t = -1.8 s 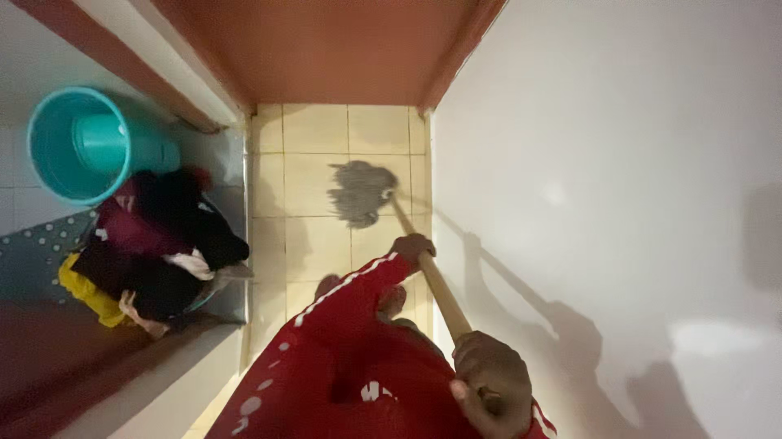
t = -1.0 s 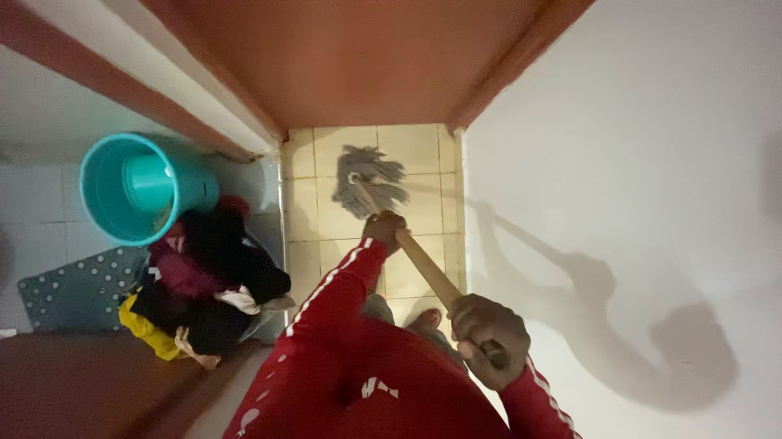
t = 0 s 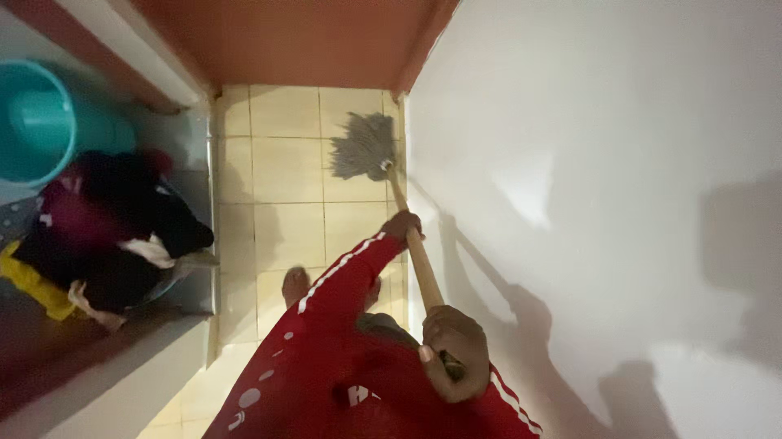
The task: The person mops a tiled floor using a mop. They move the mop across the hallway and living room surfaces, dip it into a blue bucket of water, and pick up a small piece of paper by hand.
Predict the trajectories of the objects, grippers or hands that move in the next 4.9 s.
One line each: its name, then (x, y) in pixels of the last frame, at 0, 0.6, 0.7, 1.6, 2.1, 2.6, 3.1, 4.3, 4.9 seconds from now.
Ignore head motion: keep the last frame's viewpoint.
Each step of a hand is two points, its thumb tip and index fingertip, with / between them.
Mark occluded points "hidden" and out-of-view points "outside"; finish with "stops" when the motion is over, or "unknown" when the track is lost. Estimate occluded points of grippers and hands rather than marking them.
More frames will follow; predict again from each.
string mop with wooden handle: (409, 227) (333, 301) (312, 313) outside outside outside outside outside outside
left hand: (423, 236)/(418, 233) (367, 288)/(363, 278) (351, 299)/(347, 289) (318, 376)/(306, 374) outside outside outside outside outside
right hand: (422, 343)/(435, 358) (367, 437)/(381, 423) outside outside outside outside outside outside outside

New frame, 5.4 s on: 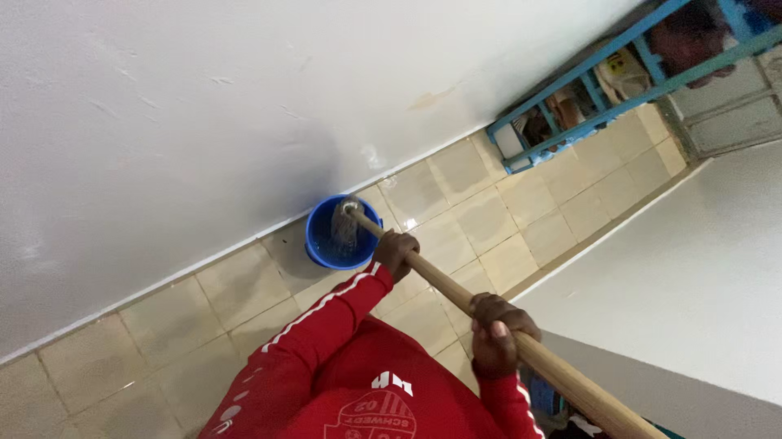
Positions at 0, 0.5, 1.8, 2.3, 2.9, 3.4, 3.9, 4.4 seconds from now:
string mop with wooden handle: (415, 261) (418, 269) (423, 268) (433, 271) (437, 262) (448, 262) (425, 276) (443, 264)
left hand: (411, 253)/(413, 253) (415, 266)/(419, 256) (415, 250)/(419, 245) (429, 258)/(433, 254) (433, 253)/(435, 249) (445, 255)/(448, 254) (425, 267)/(414, 271) (434, 262)/(426, 261)
right hand: (499, 324)/(496, 334) (522, 312)/(522, 319) (559, 308)/(553, 311) (559, 319)/(553, 319) (575, 320)/(571, 322) (593, 320)/(588, 325) (598, 323)/(589, 329) (488, 262)/(489, 265)

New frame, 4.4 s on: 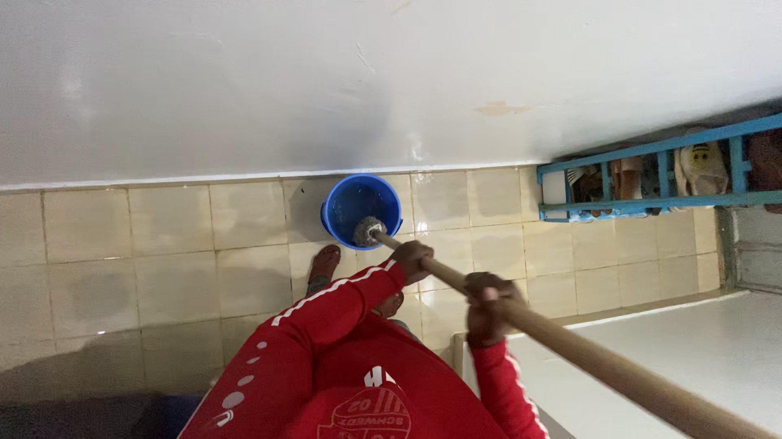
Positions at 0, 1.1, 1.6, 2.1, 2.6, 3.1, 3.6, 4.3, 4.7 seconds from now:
string mop with wooden handle: (442, 272) (415, 267) (306, 235) (303, 264) (379, 329) (303, 335) (146, 344) (181, 367) (245, 375)
left hand: (435, 268)/(427, 263) (428, 268)/(416, 268) (312, 227)/(307, 230) (337, 245)/(324, 252) (397, 298)/(391, 294) (329, 308)/(323, 299) (193, 303)/(186, 303) (223, 317)/(204, 319) (279, 315)/(270, 313)
right hand: (489, 289)/(489, 292) (532, 333)/(534, 338) (548, 303)/(532, 313) (366, 340)/(382, 336) outside/(490, 435) (372, 397)/(391, 397) (188, 386)/(187, 377) (200, 369)/(213, 359) (242, 405)/(262, 381)

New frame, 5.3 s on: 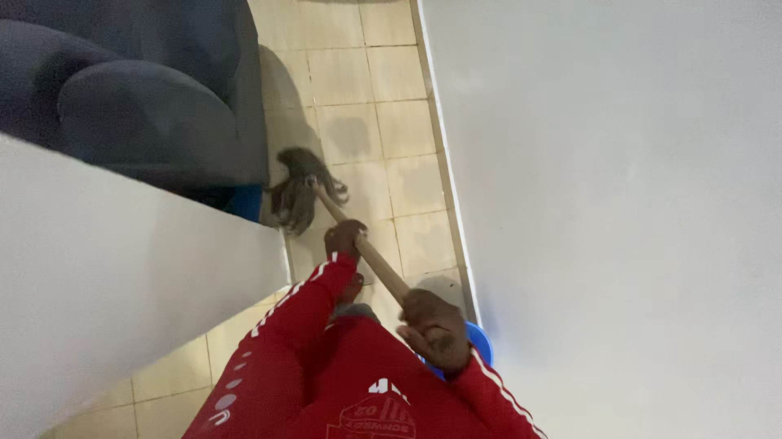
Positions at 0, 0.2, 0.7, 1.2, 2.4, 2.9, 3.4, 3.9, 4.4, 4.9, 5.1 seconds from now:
string mop with wooden handle: (360, 241) (337, 197) (343, 174) (424, 267) (396, 149) (408, 104) (469, 156) (445, 120) (359, 38) (340, 28) (346, 37)
left hand: (362, 237)/(366, 236) (343, 211)/(344, 192) (365, 222)/(368, 194) (421, 268)/(427, 245) (413, 195)/(419, 181) (429, 170)/(436, 148) (465, 189)/(468, 181) (445, 165)/(443, 160) (371, 77)/(373, 74) (366, 72)/(358, 75) (372, 86)/(362, 89)
right hand: (395, 328)/(412, 332) (361, 286)/(376, 282) (369, 251)/(379, 249) (499, 369)/(519, 373) (413, 217)/(419, 217) (430, 165)/(435, 168) (541, 173)/(548, 182) (507, 102)/(530, 103) (372, 57)/(383, 57) (388, 1)/(395, 8) outside

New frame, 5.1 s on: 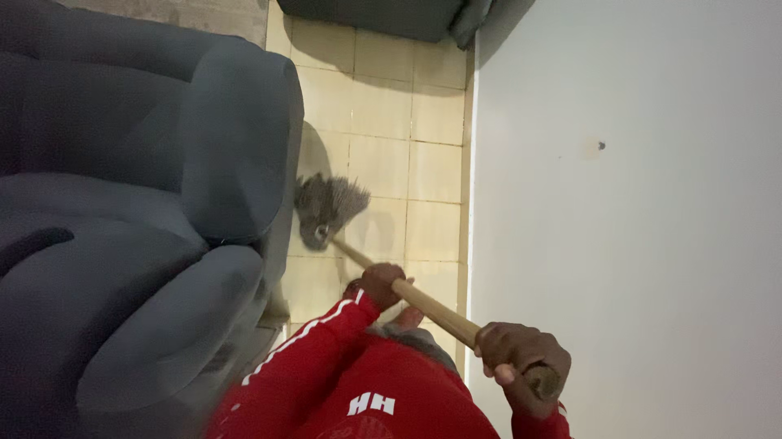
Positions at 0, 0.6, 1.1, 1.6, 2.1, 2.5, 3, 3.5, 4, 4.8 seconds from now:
string mop with wooden handle: (398, 285) (413, 275) (459, 207) (535, 252) (486, 188) (416, 105) (414, 105) (429, 86) outside (353, 7)
left hand: (412, 281)/(401, 280) (413, 262)/(403, 267) (439, 205)/(447, 194) (512, 270)/(510, 262) (470, 214)/(469, 210) (415, 126)/(416, 123) (418, 140)/(414, 137) (413, 123)/(414, 117) (391, 22)/(391, 20) (358, 66)/(361, 59)
right hand: (497, 366)/(518, 377) (512, 353)/(533, 353) (501, 298)/(524, 303) (640, 315)/(644, 325) (580, 219)/(599, 233) (453, 146)/(464, 143) (514, 92)/(525, 99) (572, 43)/(588, 53) outside outside

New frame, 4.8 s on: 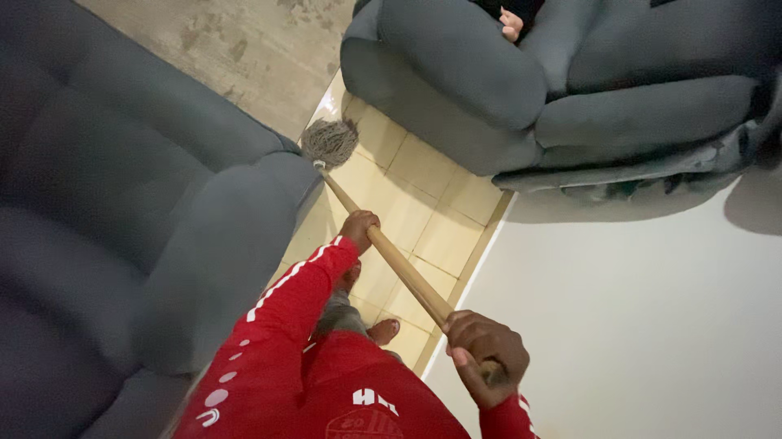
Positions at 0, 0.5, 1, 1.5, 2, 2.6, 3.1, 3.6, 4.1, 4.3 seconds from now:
string mop with wooden handle: (375, 235) (376, 243) (377, 199) (391, 265) (368, 187) (392, 271) (391, 232) (448, 247) (496, 298) (489, 313)
left hand: (374, 230)/(379, 227) (378, 239)/(379, 239) (384, 205)/(384, 197) (407, 263)/(395, 271) (381, 187)/(382, 184) (407, 276)/(395, 277) (400, 224)/(392, 224) (443, 243)/(444, 240) (489, 305)/(483, 294) (475, 319)/(472, 312)
right hand: (456, 344)/(475, 363) (433, 377)/(460, 385) (396, 299)/(401, 305) (474, 372)/(483, 382) (373, 300)/(383, 297) (479, 379)/(486, 395) (410, 353)/(418, 361) (480, 369)/(495, 389) (508, 410)/(510, 428) outside

